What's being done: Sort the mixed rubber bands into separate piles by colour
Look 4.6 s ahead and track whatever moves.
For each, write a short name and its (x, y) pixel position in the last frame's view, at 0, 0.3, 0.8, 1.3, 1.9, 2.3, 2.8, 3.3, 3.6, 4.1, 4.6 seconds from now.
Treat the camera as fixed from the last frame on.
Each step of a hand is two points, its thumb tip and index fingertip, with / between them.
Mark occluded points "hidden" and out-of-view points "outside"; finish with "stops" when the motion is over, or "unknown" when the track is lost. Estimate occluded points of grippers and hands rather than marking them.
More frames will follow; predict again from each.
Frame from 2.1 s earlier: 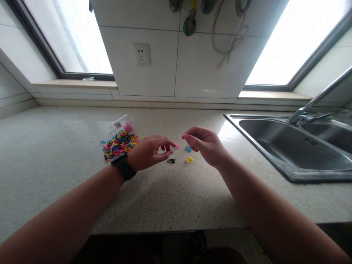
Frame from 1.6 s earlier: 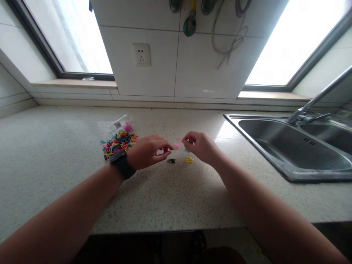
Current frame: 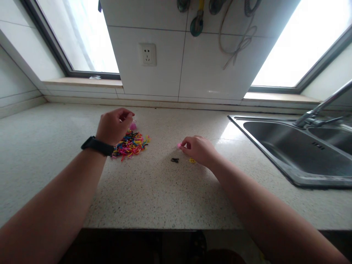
hot pink rubber band: (134, 117) (136, 119) (139, 120) (141, 121) (145, 125) (151, 130) (158, 135) (175, 143) (174, 140) (169, 136) (169, 136)
left hand: (132, 115)/(134, 117) (135, 118)/(137, 119) (138, 120)/(139, 121) (140, 121)/(141, 123) (143, 124)/(145, 126) (150, 129)/(151, 131) (157, 136)/(158, 137) (175, 148)/(177, 142) (174, 142)/(174, 141) (169, 136)/(170, 136) (169, 137)/(170, 136)
right hand: (181, 146)/(183, 147) (182, 148)/(183, 148) (187, 146)/(183, 145) (184, 147)/(180, 145) (180, 147)/(180, 146) (180, 147)/(181, 148) (180, 148)/(180, 148) (177, 145)/(177, 146) (180, 138)/(179, 138) (189, 143)/(182, 142) (180, 146)/(179, 145)

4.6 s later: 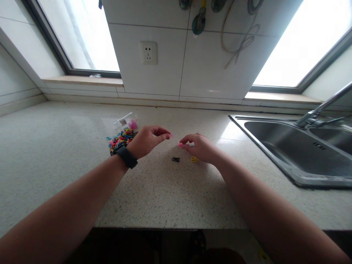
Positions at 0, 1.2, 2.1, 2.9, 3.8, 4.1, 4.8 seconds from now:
hot pink rubber band: (171, 135) (171, 136) (167, 144) stops
left hand: (170, 136)/(171, 135) (174, 136)/(173, 135) (167, 141)/(167, 142) (162, 135)/(161, 137) (141, 141)/(140, 140) (141, 141)/(140, 141) (141, 138)/(140, 139)
right hand: (181, 145)/(180, 145) (185, 137)/(185, 138) (186, 137)/(185, 139) (189, 138)/(186, 139) stops

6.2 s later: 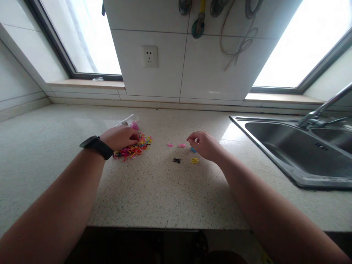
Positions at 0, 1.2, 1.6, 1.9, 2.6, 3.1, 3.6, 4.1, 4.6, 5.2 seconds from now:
yellow rubber band: hidden (177, 142) (181, 138) (185, 137) (197, 152) (195, 158) hidden hidden hidden hidden
yellow rubber band: hidden (173, 147) (172, 146) (172, 145) (178, 144) (178, 146) (182, 144) (182, 143) (193, 134) (196, 156)
left hand: (139, 142)/(139, 143) (178, 143)/(178, 143) (177, 141)/(179, 138) (175, 141)/(179, 139) (176, 143)/(178, 142) (177, 144)/(179, 142) (178, 145)/(180, 143) (179, 146)/(180, 144) (178, 150)/(180, 148) (176, 151)/(177, 150)
right hand: (190, 140)/(187, 142) (177, 144)/(176, 145) (181, 140)/(181, 142) (185, 137)/(184, 140) (198, 151)/(198, 154) (197, 156)/(198, 160) (185, 148)/(185, 146) (187, 144)/(187, 146) (197, 135)/(197, 140) (199, 155)/(200, 156)

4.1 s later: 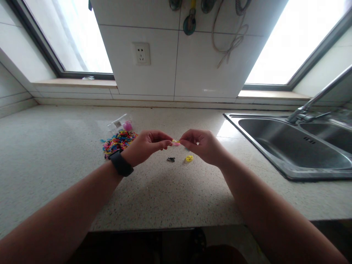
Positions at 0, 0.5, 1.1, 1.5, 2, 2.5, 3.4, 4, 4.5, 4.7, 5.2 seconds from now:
yellow rubber band: (176, 142) (186, 132) (190, 154) (190, 158) (189, 158) hidden hidden hidden hidden hidden hidden
hot pink rubber band: hidden hidden hidden hidden hidden hidden hidden (162, 140) (174, 142) stops
left hand: (172, 144)/(173, 142) (172, 149)/(174, 147) (170, 149)/(172, 148) (171, 151)/(172, 150) (170, 151)/(171, 150) (141, 129)/(144, 127) (138, 139)/(139, 139) (161, 140)/(162, 139) (174, 144)/(175, 143) stops
right hand: (180, 142)/(181, 144) (189, 133)/(190, 137) (194, 152)/(195, 154) (194, 158)/(194, 160) (194, 159)/(193, 159) (188, 150)/(188, 151) (189, 149)/(187, 150) (183, 147)/(180, 147) (176, 144)/(178, 145) stops

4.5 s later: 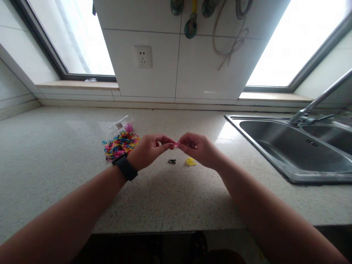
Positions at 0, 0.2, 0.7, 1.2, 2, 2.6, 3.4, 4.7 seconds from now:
hot pink rubber band: (175, 144) (176, 144) (175, 143) (173, 142) (167, 139) (164, 146) stops
left hand: (175, 146)/(176, 145) (175, 147)/(176, 146) (175, 145)/(174, 145) (173, 144)/(172, 145) (166, 141)/(165, 141) (163, 145)/(164, 144) (133, 124)/(136, 122) (124, 140)/(125, 141)
right hand: (177, 147)/(179, 147) (177, 146)/(179, 147) (178, 145)/(181, 146) (177, 144)/(180, 146) (181, 142)/(180, 144) (180, 146)/(179, 148) (185, 142)/(184, 144) (185, 146)/(184, 148)

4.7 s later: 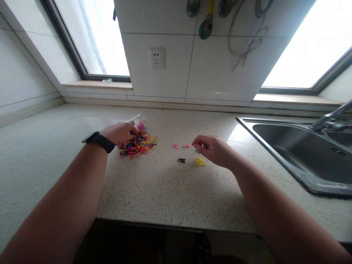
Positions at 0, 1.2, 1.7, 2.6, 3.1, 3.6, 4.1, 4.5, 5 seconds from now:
blue rubber band: hidden (171, 130) (189, 134) (195, 136) (204, 129) (198, 137) (198, 149) hidden hidden
blue rubber band: hidden (170, 128) (188, 133) (189, 134) (188, 134) (186, 133) (188, 135) (192, 144) (199, 135)
black rubber band: hidden hidden hidden hidden hidden (184, 145) (185, 146) (189, 153) (188, 150)
left hand: (136, 137)/(137, 139) (171, 131)/(171, 132) (190, 136)/(189, 138) (190, 137)/(190, 138) (189, 138)/(190, 139) (188, 136)/(187, 138) (189, 138)/(188, 139) (193, 146)/(192, 149) (191, 144)/(192, 144)
right hand: (195, 146)/(194, 148) (191, 145)/(190, 147) (192, 141)/(193, 134) (199, 136)/(199, 136) (210, 129)/(208, 132) (201, 137)/(202, 140) (200, 148)/(202, 150) (195, 143)/(190, 138) (201, 136)/(202, 135)

